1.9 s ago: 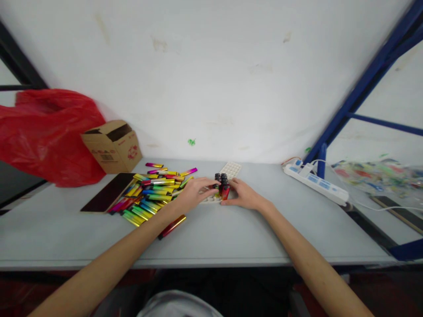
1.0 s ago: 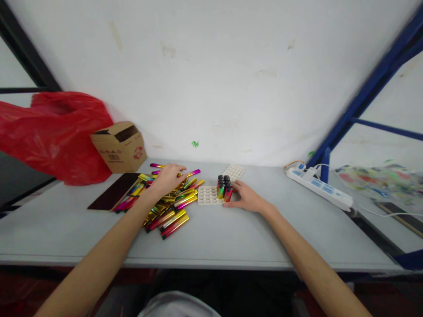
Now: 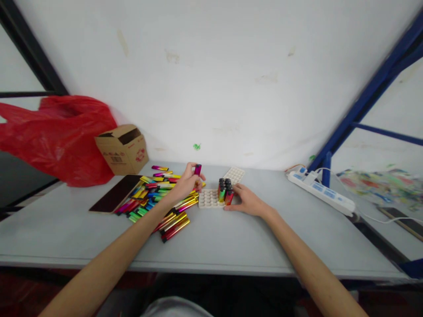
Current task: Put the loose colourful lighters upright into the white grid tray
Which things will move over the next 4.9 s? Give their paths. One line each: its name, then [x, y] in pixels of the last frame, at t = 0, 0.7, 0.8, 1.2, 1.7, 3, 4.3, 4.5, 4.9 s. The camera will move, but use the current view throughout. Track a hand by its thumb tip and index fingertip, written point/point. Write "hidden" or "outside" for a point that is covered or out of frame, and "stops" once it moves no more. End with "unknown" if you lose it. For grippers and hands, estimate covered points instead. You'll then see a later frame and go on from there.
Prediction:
purple and gold lighter: [198, 173] [200, 185] [199, 184] [205, 187] [222, 195] stops
left hand: [201, 180]/[201, 169] [205, 178]/[201, 189] [203, 177]/[200, 188] [211, 178]/[211, 187] [224, 197]/[225, 193] [216, 187]/[216, 179] [188, 172]/[199, 171] [189, 173]/[198, 172] [193, 180]/[193, 178]

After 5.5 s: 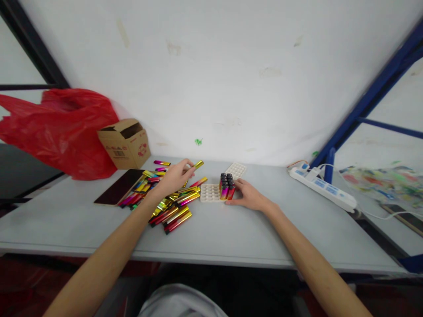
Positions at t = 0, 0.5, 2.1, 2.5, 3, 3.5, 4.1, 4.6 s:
green and gold lighter: [196, 167] [198, 172] hidden [205, 175] [214, 178] stops
left hand: [198, 170]/[195, 171] [210, 173]/[205, 178] unknown

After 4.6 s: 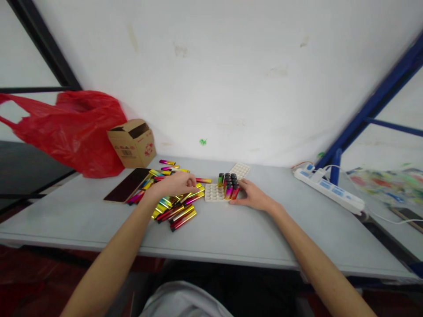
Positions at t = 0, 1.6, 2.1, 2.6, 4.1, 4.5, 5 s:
gold metallic lighter: hidden [204, 181] [205, 182] [203, 180] [206, 181] [206, 180] [220, 182]
left hand: [200, 191]/[194, 190] [210, 173]/[212, 177] [211, 175]/[213, 178] [210, 174]/[211, 176] [210, 176]/[207, 185] [210, 172]/[213, 179] [220, 182]/[221, 179]

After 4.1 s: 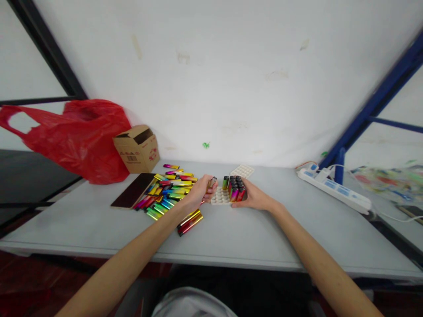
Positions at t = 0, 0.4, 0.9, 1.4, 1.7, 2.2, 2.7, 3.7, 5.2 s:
gold metallic lighter: [211, 184] [212, 183] [225, 184] [226, 185] [226, 183] [226, 185] [226, 185] [226, 185] hidden
yellow-gold lighter: hidden hidden hidden hidden hidden [187, 178] [188, 169] [202, 183] [223, 188]
left hand: [215, 179]/[213, 188] [216, 174]/[219, 182] [225, 185]/[226, 181] [226, 186]/[230, 184] [226, 189]/[229, 176] [184, 184]/[190, 181] [191, 173]/[193, 168] [206, 173]/[205, 185] [225, 187]/[228, 184]

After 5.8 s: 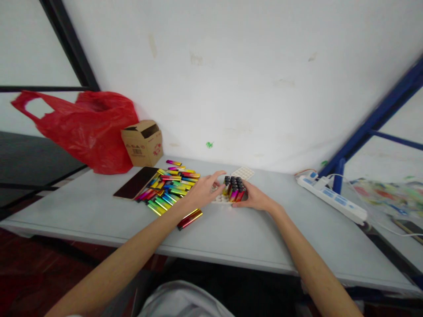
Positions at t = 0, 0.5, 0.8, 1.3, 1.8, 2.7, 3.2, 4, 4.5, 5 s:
red and gold lighter: hidden [191, 176] [191, 175] [207, 177] [205, 178] [208, 183] [224, 188] stops
left hand: [223, 187]/[227, 175] [187, 176]/[189, 175] [188, 177]/[189, 176] [210, 168]/[211, 169] [208, 168]/[210, 182] [213, 171]/[213, 183] [225, 187]/[226, 186] [227, 193]/[232, 180] [193, 172]/[196, 170] [186, 174]/[187, 175]

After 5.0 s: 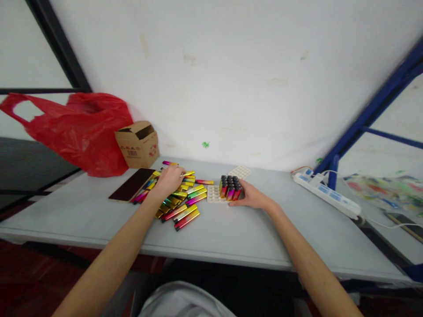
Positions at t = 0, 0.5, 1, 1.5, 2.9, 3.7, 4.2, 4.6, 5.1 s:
silver and gold lighter: [187, 173] [200, 170] [201, 177] [201, 179] [222, 192] stops
left hand: [183, 175]/[184, 176] [200, 166]/[200, 170] [209, 169]/[206, 181] [207, 178]/[201, 188] [224, 193]/[229, 189] [223, 193]/[225, 182] [184, 174]/[185, 169] [190, 177]/[193, 173] [196, 173]/[197, 171]

